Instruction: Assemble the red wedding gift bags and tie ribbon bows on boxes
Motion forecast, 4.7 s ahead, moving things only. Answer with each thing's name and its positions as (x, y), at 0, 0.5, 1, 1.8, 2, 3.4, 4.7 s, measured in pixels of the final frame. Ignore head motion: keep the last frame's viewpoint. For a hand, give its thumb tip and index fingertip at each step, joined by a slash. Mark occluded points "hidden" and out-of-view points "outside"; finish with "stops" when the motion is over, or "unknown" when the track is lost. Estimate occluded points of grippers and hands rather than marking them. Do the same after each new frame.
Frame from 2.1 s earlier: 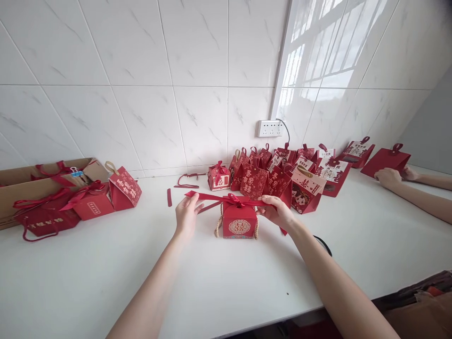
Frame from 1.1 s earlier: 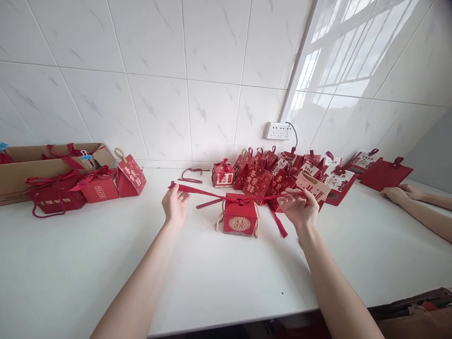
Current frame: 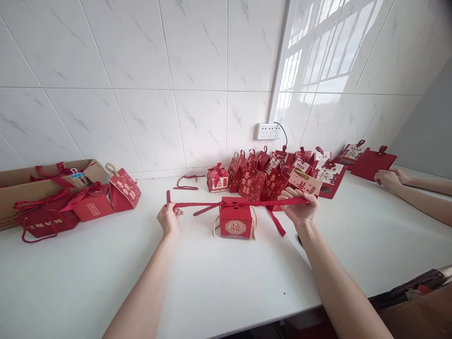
left hand: (175, 203)/(172, 208) (173, 202)/(169, 211) (187, 197)/(185, 194) (222, 209)/(221, 217) (222, 209)/(220, 217) (223, 211)/(215, 221) (225, 207)/(214, 217)
right hand: (303, 194)/(303, 201) (305, 190)/(305, 200) (298, 181)/(291, 197) (250, 207)/(246, 212) (252, 209)/(247, 212) unknown

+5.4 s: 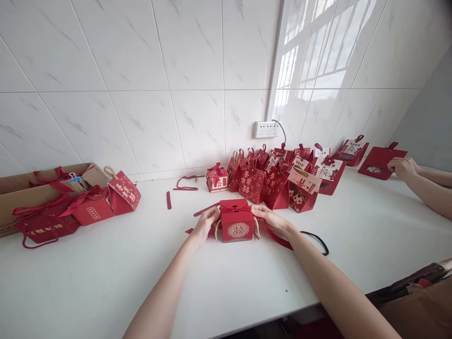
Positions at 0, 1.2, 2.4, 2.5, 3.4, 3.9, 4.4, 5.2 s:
red gift box with round gold emblem: (237, 222) (239, 221) (240, 227) (240, 226) (241, 233) (241, 233) (243, 236) (244, 237)
left hand: (223, 209)/(217, 220) (225, 210)/(220, 213) (240, 196)/(238, 197) (239, 195)/(236, 196) (236, 210)/(238, 214) (236, 205)/(236, 209) (241, 208)/(236, 209) (239, 209)/(233, 212)
right hand: (251, 211)/(253, 218) (241, 195)/(242, 203) (236, 203)/(236, 209) (236, 203)/(235, 209) (239, 209)/(240, 213) (240, 207)/(241, 211) (242, 207)/(241, 212) (245, 214)/(245, 218)

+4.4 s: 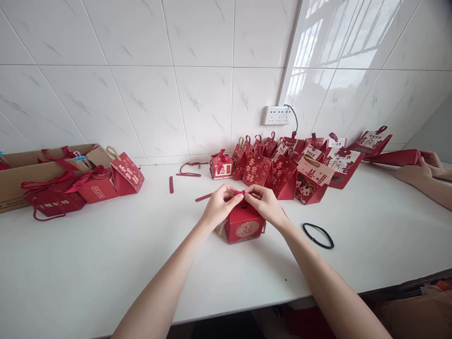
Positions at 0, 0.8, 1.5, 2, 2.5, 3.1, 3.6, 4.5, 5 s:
red gift box with round gold emblem: (244, 223) (244, 224) (244, 224) (244, 224) (244, 221) (245, 225) (243, 220) (249, 222) (250, 232)
red satin ribbon: (242, 195) (243, 197) (242, 199) (243, 199) (242, 204) (244, 207) (241, 205) (248, 210) (252, 214)
left hand: (243, 194)/(238, 195) (241, 195)/(234, 198) (241, 196)/(234, 199) (241, 196)/(235, 202) (234, 206)/(227, 211) (235, 209)/(226, 216) (235, 205)/(231, 213) (238, 207)/(226, 218) (241, 210)/(226, 219)
right hand: (244, 194)/(243, 198) (247, 201)/(246, 205) (244, 203)/(245, 204) (247, 200)/(247, 205) (255, 199)/(259, 206) (251, 205)/(257, 211) (251, 194)/(253, 209) (263, 210)/(271, 226) (267, 195)/(274, 205)

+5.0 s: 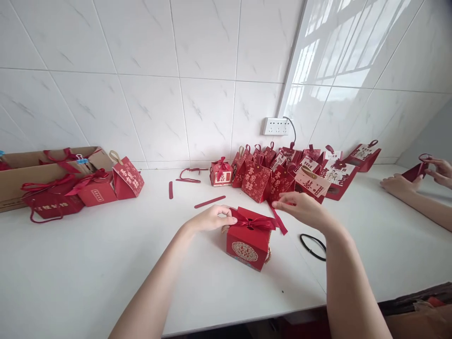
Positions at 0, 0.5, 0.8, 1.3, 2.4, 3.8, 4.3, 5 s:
left hand: (240, 218)/(225, 226) (240, 222)/(227, 226) (238, 228)/(225, 229) (237, 227)/(226, 222) (257, 225)/(240, 208) (245, 224)/(231, 233) (238, 229)/(230, 230) (243, 228)/(234, 232)
right hand: (266, 204)/(273, 214) (237, 216)/(243, 220) (240, 213)/(246, 220) (238, 213)/(248, 218) (255, 201)/(259, 208) (266, 220)/(282, 242) (270, 222)/(284, 243) (239, 209)/(246, 213)

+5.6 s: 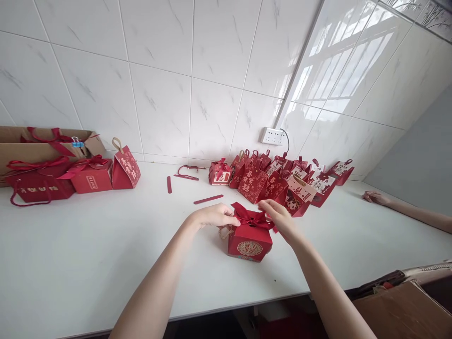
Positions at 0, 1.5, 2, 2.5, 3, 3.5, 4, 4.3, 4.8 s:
red gift box with round gold emblem: (249, 237) (235, 253) (199, 282) (201, 279) (202, 277) (203, 275) (201, 276) (202, 284) (203, 279)
red satin ribbon: (251, 220) (234, 237) (197, 263) (198, 261) (198, 261) (199, 261) (197, 257) (204, 259) (205, 267)
left hand: (242, 225)/(232, 228) (229, 264)/(218, 242) (162, 274)/(160, 312) (169, 287)/outside (156, 283)/(177, 326) (205, 321)/outside outside (206, 252)/(209, 258) (207, 261)/(213, 256)
right hand: (259, 202)/(258, 209) (260, 242)/(247, 242) (235, 243)/(228, 246) (222, 243)/(233, 262) (220, 242)/(226, 257) (220, 240)/(220, 255) (222, 239)/(226, 256) (229, 252)/(237, 280) (220, 268)/(236, 290)

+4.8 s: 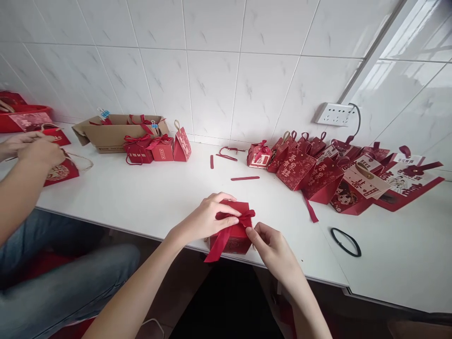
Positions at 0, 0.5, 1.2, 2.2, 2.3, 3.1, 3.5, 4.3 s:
red gift box with round gold emblem: (232, 229) (232, 228) (232, 226) (227, 228) (226, 227) (230, 225) (233, 228) (281, 241)
red satin ribbon: (234, 221) (235, 220) (235, 219) (231, 216) (229, 214) (230, 214) (233, 215) (279, 235)
left hand: (237, 218)/(242, 217) (236, 214)/(227, 208) (236, 212)/(224, 210) (221, 208)/(217, 209) (221, 207)/(215, 212) (214, 209)/(214, 215) (214, 205)/(214, 217) (257, 242)/(254, 211)
right hand: (247, 225)/(258, 245) (246, 236)/(254, 261) (242, 240)/(241, 263) (246, 210)/(255, 229) (246, 213)/(256, 231) (250, 213)/(256, 227) (258, 214)/(249, 215) (288, 268)/(315, 225)

